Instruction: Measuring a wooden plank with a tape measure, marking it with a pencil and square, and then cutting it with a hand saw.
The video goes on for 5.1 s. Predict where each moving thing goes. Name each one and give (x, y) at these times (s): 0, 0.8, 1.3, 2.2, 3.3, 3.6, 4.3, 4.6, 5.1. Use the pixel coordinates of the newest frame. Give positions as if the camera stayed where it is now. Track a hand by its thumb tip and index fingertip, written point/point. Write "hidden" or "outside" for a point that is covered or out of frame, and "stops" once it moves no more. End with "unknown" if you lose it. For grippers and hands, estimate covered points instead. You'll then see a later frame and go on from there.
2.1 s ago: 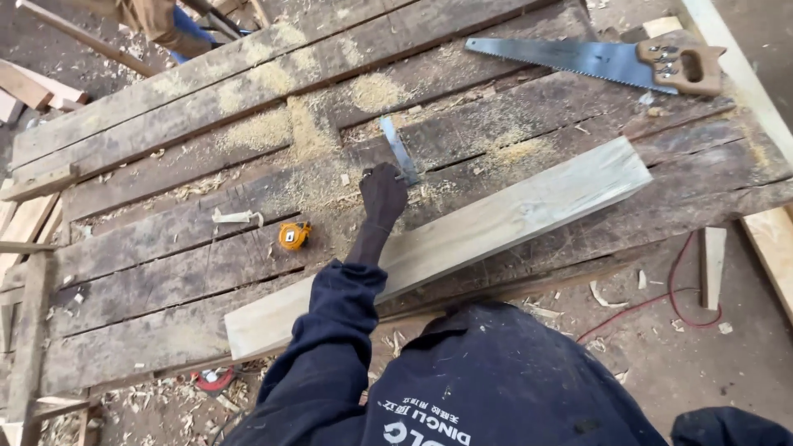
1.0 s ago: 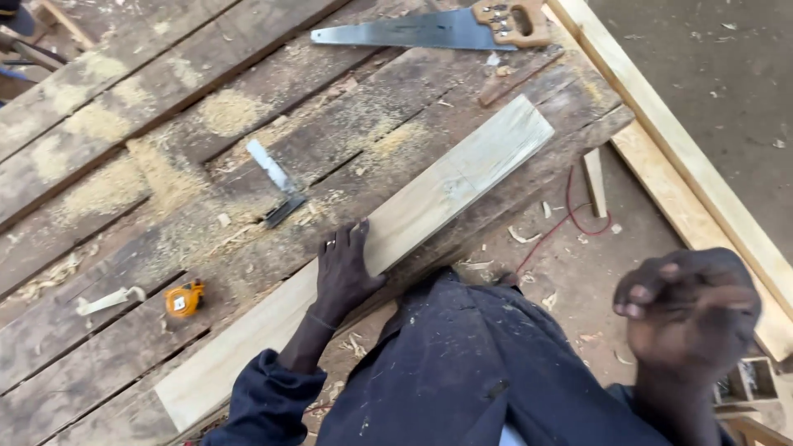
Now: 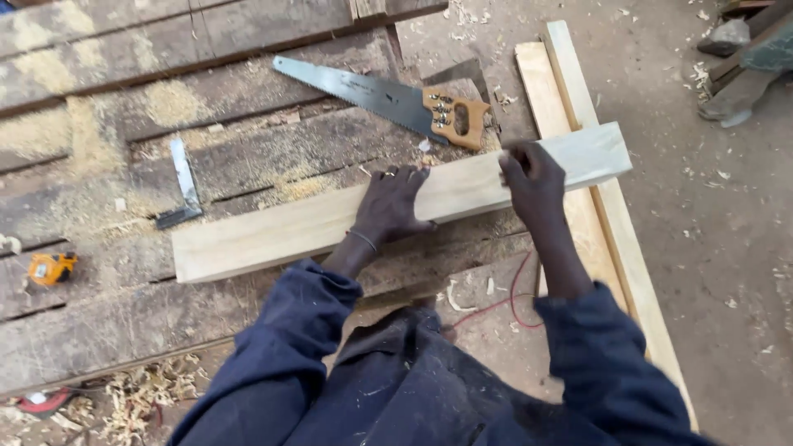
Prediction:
thick pale wooden plank: (406, 202) (409, 205) (406, 199) (383, 198) (376, 198) (378, 201) (380, 201) (377, 201) (384, 202)
hand saw with wooden handle: (396, 104) (391, 83) (604, 134) (635, 329) (627, 296) (628, 297) (594, 208) (638, 306) (557, 155)
left hand: (432, 225)/(427, 170) (431, 230)/(426, 175) (435, 227)/(426, 167) (506, 143)/(477, 146) (520, 133)/(490, 157) (522, 133)/(492, 160) (524, 135)/(492, 163) (526, 134)/(491, 156) (514, 141)/(498, 147)
right hand: (502, 157)/(505, 149) (457, 100)/(483, 48) (650, 231)/(665, 170) (686, 429)/(678, 373) (680, 388)/(671, 341) (675, 384)/(669, 338) (636, 277)/(633, 239) (690, 397)/(684, 353) (576, 217)/(590, 172)

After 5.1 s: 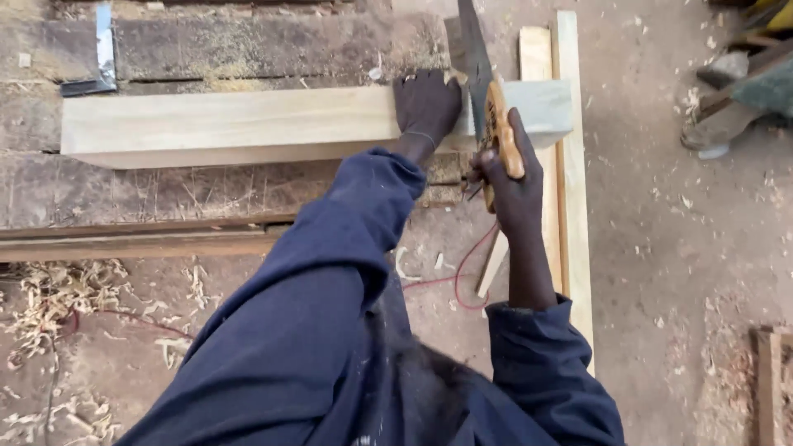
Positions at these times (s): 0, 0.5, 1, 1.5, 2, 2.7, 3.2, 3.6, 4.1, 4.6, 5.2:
thick pale wooden plank: (317, 123) (298, 121) (286, 131) hidden hidden (296, 137) (294, 125) (300, 130) (293, 131) (291, 128) (285, 122)
hand saw with wooden handle: (483, 87) (472, 75) (471, 124) (467, 163) (467, 149) (475, 235) (465, 131) (462, 125) (468, 214) (477, 269) (472, 262)
left hand: (455, 76)/(443, 86) (425, 150)/(435, 85) (391, 194)/(385, 134) unknown
right hand: (486, 155)/(512, 111) (492, 143)/(500, 112) (481, 131)/(488, 123) (471, 173)/(480, 146) (484, 218)/(494, 177) (490, 329)/(502, 284) (480, 209)/(491, 174) (483, 204)/(491, 173) (480, 299)/(498, 257) (485, 369)/(504, 329) (480, 364)/(498, 321)

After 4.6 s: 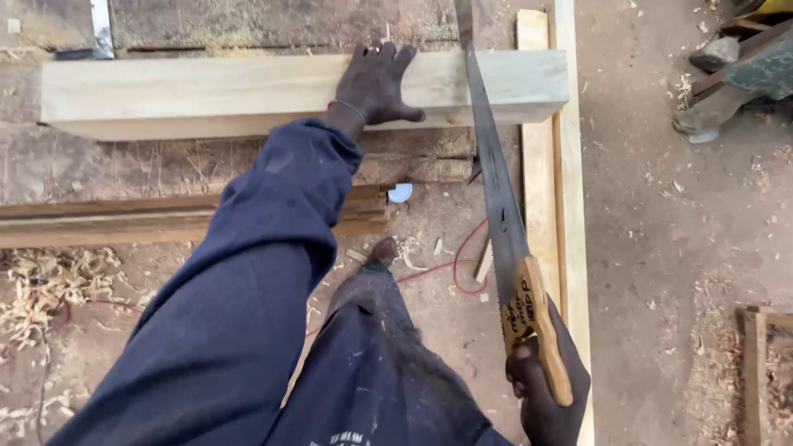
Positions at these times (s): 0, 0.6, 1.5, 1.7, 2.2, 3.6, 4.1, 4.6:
thick pale wooden plank: (306, 94) (300, 88) (302, 97) (299, 96) (312, 85) (276, 82) (270, 87) (274, 93)
hand saw with wooden handle: (506, 229) (500, 223) (478, 87) (487, 229) (479, 76) (440, 39) (471, 235) (464, 206)
left hand: (426, 120)/(411, 53) (424, 118)/(409, 52) (423, 116)/(411, 50) (423, 120)/(411, 54) (421, 119)/(408, 54) (431, 77)/(397, 46) (420, 84)/(393, 46) (424, 80)/(396, 42)
right hand: (517, 326)/(532, 289) (510, 323)/(526, 281) (491, 173)/(498, 139) (494, 328)/(498, 323) (473, 179)/(475, 163) (449, 113)/(465, 74) (491, 347)/(502, 300) (480, 299)/(495, 258)

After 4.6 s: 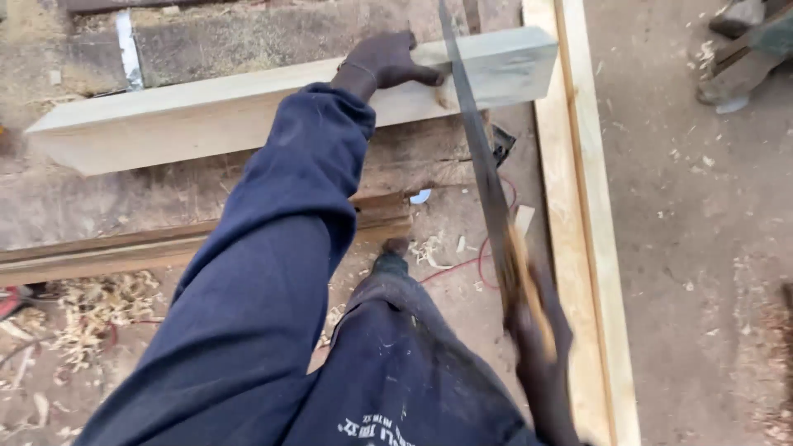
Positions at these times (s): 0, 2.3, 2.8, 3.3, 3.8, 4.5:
hand saw with wooden handle: (492, 198) (465, 70) (465, 70) (458, 31) (505, 234) (488, 173)

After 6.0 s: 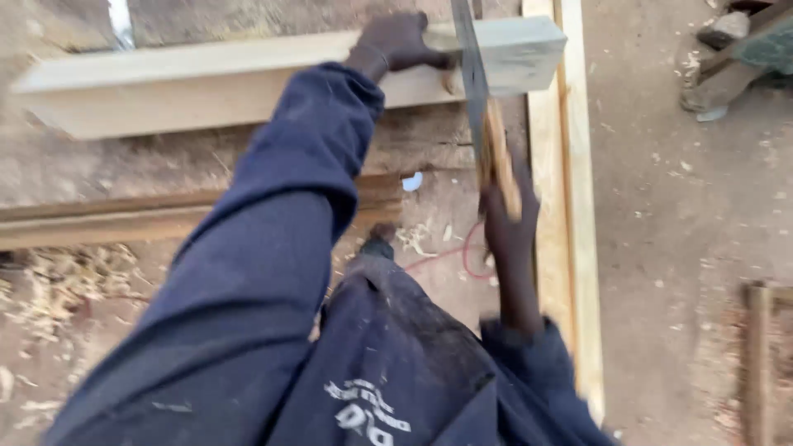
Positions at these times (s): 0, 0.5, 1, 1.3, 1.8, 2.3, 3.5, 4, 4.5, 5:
thick pale wooden plank: (292, 77) (294, 88) (290, 73) (297, 87) (294, 67) (299, 103) (298, 93) (309, 71) (318, 85) (311, 69)
hand saw with wooden handle: (480, 99) (470, 50) (477, 54) (491, 197) (479, 102) (469, 73) (465, 64) (473, 42) (480, 130) (493, 228)
left hand: (457, 72)/(423, 40) (458, 71)/(423, 41) (461, 76)/(424, 45) (456, 66)/(425, 36) (457, 66)/(425, 36) (454, 80)/(421, 40) (452, 85)/(426, 43) (455, 94)/(432, 39) (458, 93)/(432, 36) (455, 75)/(429, 33)
right hand: (491, 191)/(501, 163) (485, 119)/(497, 77) (491, 145)/(491, 121) (501, 291)/(509, 282) (490, 197)/(506, 160) (482, 132)/(501, 96) (482, 131)/(490, 93) (480, 122)/(492, 88) (492, 216)/(507, 182) (501, 315)/(517, 285)

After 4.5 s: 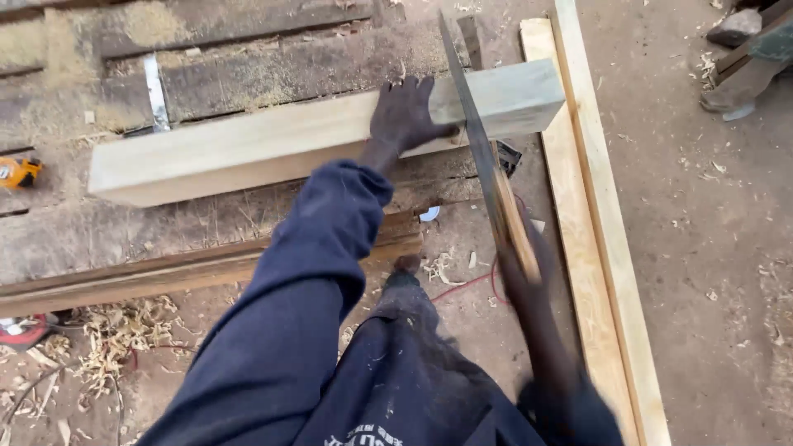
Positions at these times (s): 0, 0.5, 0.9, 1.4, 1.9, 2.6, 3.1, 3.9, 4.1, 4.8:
thick pale wooden plank: (330, 135) (323, 122) (316, 117) (326, 131) (325, 127) (325, 135) (320, 112) (319, 116) (316, 120) (328, 129)
hand saw with wooden handle: (486, 161) (511, 255) (487, 156) (471, 89) (472, 82) (466, 84) (474, 70) (487, 135) (513, 253) (492, 159)
left hand: (462, 126)/(431, 78) (457, 111)/(429, 74) (456, 103)/(424, 84) (458, 111)/(428, 76) (459, 117)/(429, 81) (459, 103)/(426, 84) (464, 104)/(429, 77) (462, 89)/(431, 73) (461, 93)/(430, 82) (460, 97)/(432, 69)
right hand: (505, 246)/(518, 211) (527, 346)/(541, 313) (503, 247)/(517, 205) (490, 156)/(497, 122) (491, 155)/(503, 126) (485, 140)/(495, 111) (486, 159)/(499, 127) (504, 232)/(522, 194) (535, 341)/(549, 305) (506, 247)/(520, 241)

